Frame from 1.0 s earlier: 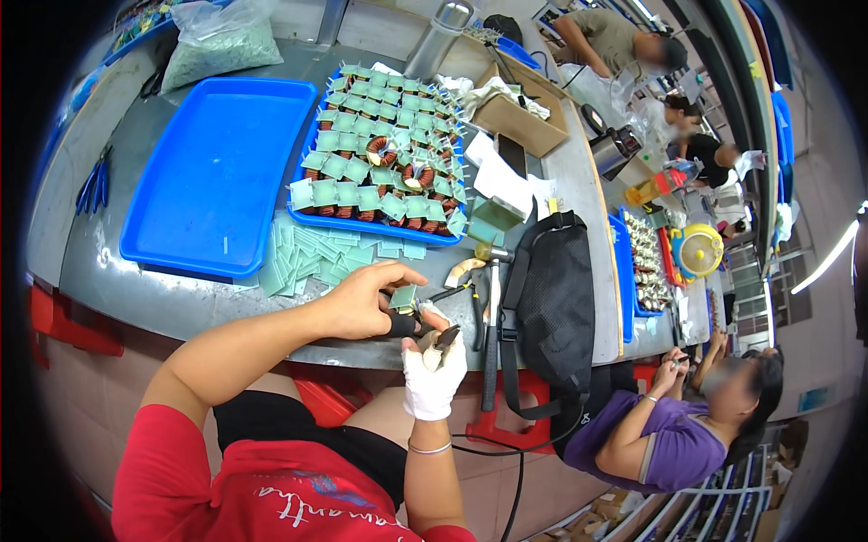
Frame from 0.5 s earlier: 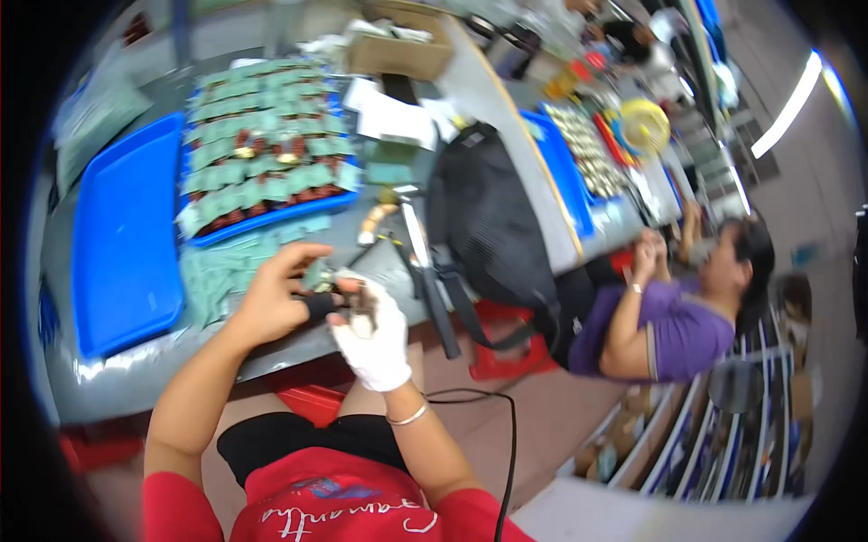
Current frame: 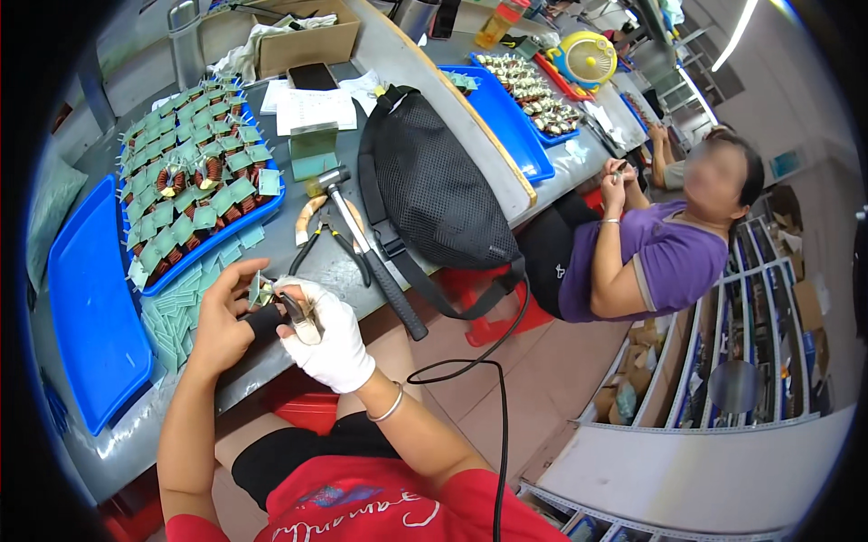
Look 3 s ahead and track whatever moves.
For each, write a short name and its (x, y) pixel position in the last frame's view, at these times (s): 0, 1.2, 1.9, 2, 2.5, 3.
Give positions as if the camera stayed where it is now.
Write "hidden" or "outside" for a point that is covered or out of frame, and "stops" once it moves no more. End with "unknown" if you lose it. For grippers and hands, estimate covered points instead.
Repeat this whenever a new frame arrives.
small metal pliers: (298, 316) (301, 316) (316, 306) (316, 307) (324, 300) (327, 305)

